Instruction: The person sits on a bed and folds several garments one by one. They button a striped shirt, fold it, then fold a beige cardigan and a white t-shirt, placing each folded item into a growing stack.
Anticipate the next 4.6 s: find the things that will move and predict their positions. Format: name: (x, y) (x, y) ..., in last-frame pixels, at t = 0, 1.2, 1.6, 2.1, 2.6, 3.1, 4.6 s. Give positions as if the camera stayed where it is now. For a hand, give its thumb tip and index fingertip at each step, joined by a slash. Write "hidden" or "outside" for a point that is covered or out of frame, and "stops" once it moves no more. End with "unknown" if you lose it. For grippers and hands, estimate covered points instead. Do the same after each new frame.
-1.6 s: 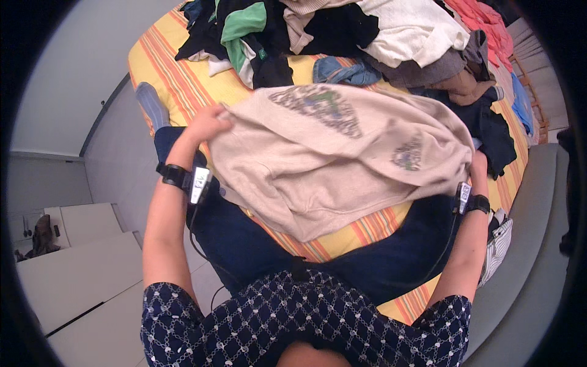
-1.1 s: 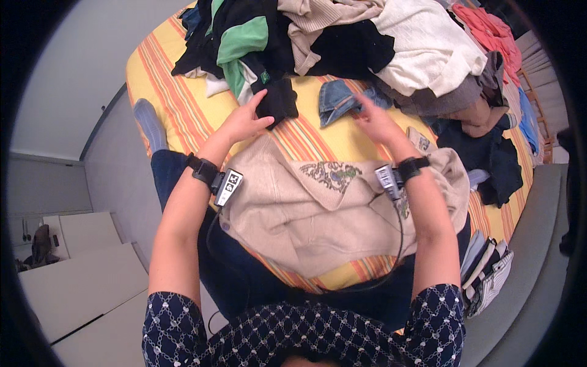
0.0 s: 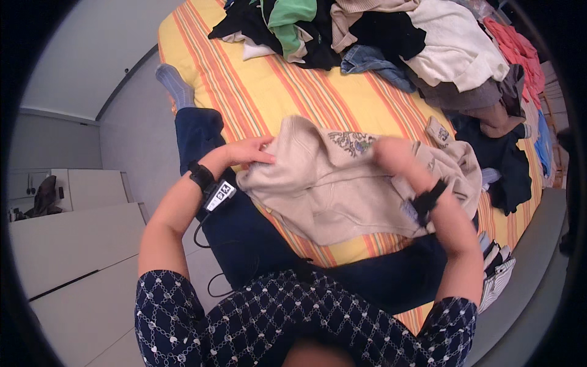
beige embroidered cardigan: (349, 188) (373, 131) (388, 146) (357, 178) (360, 178) (395, 161) (357, 161)
left hand: (270, 160)/(279, 148) (275, 52)/(286, 37) (318, 131)/(292, 96) (161, 158)/(160, 158) (254, 111)/(256, 99) (320, 97)/(323, 82) (357, 171)/(353, 166)
right hand: (377, 163)/(379, 152) (408, 173)/(398, 174) (391, 188)/(387, 183) (336, 260)/(348, 263) (358, 212)/(364, 203) (498, 123)/(490, 120) (369, 178)/(373, 176)

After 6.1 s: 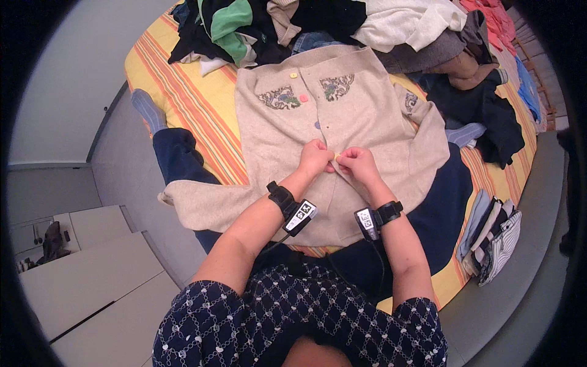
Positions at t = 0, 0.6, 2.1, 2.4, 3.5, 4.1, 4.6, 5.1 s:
beige embroidered cardigan: (330, 142) (326, 144) (327, 141) (317, 140) (323, 136) (321, 140) (316, 116) (321, 133)
left hand: (332, 152)/(327, 152) (320, 131)/(315, 128) (317, 116)/(315, 115) (309, 102)/(305, 101) (311, 97)/(307, 97) (251, 75)/(237, 73) (214, 59)/(220, 66) (240, 76)/(227, 70)
right hand: (337, 157)/(340, 161) (330, 130)/(336, 128) (333, 115)/(337, 123) (311, 102)/(322, 99) (313, 101)/(318, 103) (378, 66)/(383, 63) (388, 33)/(385, 36) (385, 94)/(375, 79)

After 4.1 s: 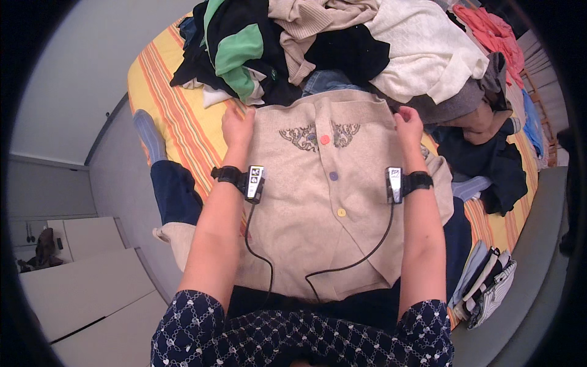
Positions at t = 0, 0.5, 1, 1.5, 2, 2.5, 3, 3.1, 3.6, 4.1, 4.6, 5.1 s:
beige embroidered cardigan: (326, 193) (323, 174) (326, 186) (336, 187) (349, 205) (326, 200) (319, 195) (319, 201) (310, 209) (312, 206) (320, 194) (321, 199)
left hand: (256, 112)/(241, 108) (217, 91)/(224, 99) (244, 113)/(231, 104) (334, 224)/(343, 202) (332, 199)/(337, 194) (289, 192)/(310, 208) (326, 251)/(342, 245) (313, 258)/(322, 255) (275, 279)/(275, 273) (306, 118)/(316, 104) (314, 114)/(315, 111) (331, 146)/(323, 118)
right hand: (391, 112)/(396, 108) (407, 78)/(404, 81) (397, 150)/(389, 131) (445, 181)/(451, 184) (463, 198)/(469, 183) (410, 239)/(408, 225) (398, 225)/(393, 221) (402, 233)/(397, 229) (374, 191)/(371, 183) (387, 168)/(363, 183) (377, 244)/(375, 240) (369, 232)/(374, 205)

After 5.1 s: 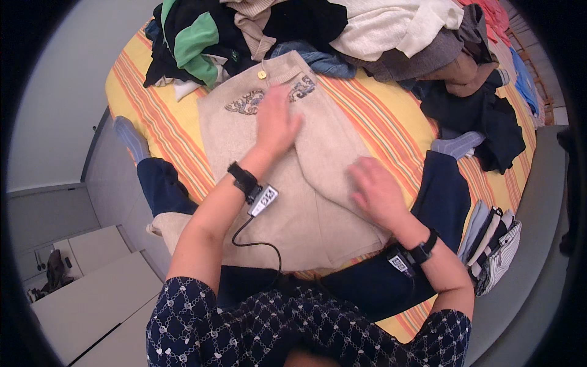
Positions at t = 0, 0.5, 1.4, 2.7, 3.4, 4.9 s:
beige embroidered cardigan: (298, 170) (296, 178) (299, 174) (289, 182) (268, 215) (304, 162)
left hand: (303, 115)/(288, 88) (312, 152)/(315, 127) (290, 88)/(286, 91) (153, 219)/(155, 217) (176, 152)/(189, 144) (307, 201)/(314, 197)
right hand: (354, 198)/(355, 170) (379, 206)/(374, 179) (366, 140)/(371, 134) (275, 240)/(267, 232) (300, 192)/(297, 162) (254, 90)/(272, 73)

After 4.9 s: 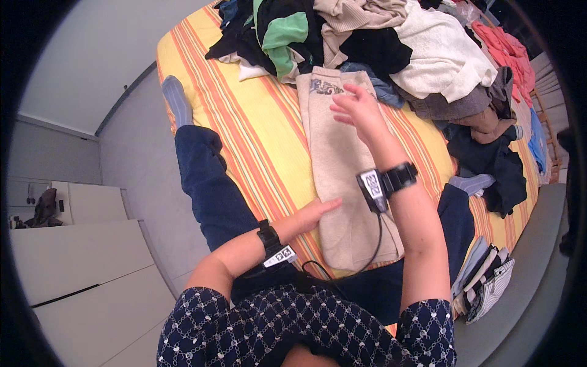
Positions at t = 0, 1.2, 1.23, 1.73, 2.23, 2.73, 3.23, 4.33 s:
beige embroidered cardigan: (347, 170) (368, 180) (367, 178) (362, 175) (349, 166) (343, 164) (348, 166) (380, 217)
left hand: (343, 204)/(346, 204) (354, 209)/(365, 187) (349, 211)/(360, 186) (357, 194)/(367, 166) (317, 127)/(297, 118) (308, 113)/(305, 118) (309, 104)/(303, 107) (334, 235)/(356, 232)
right hand: (334, 93)/(345, 84) (409, 207)/(413, 185) (405, 211)/(406, 188) (376, 196)/(377, 170) (378, 124)/(387, 115) (366, 104)/(374, 104) (372, 102)/(379, 101) (421, 218)/(420, 211)

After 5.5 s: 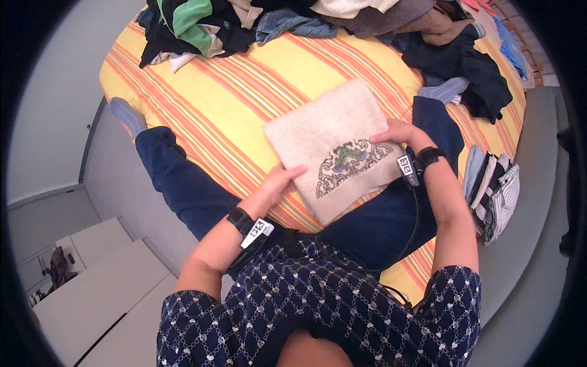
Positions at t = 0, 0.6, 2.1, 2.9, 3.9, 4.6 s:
beige embroidered cardigan: (335, 149) (436, 195) (428, 250) stops
white knit top: (353, 6) (353, 6) (353, 6) (353, 6) outside hidden
left hand: (302, 166)/(303, 161) (387, 181)/(396, 162) (241, 107)/(248, 103) (315, 197)/(295, 196) (233, 63)/(243, 65) (378, 86)/(371, 30)
right hand: (371, 141)/(369, 127) (481, 208)/(490, 184) (467, 159)/(473, 145) (408, 173)/(403, 170) outside unknown

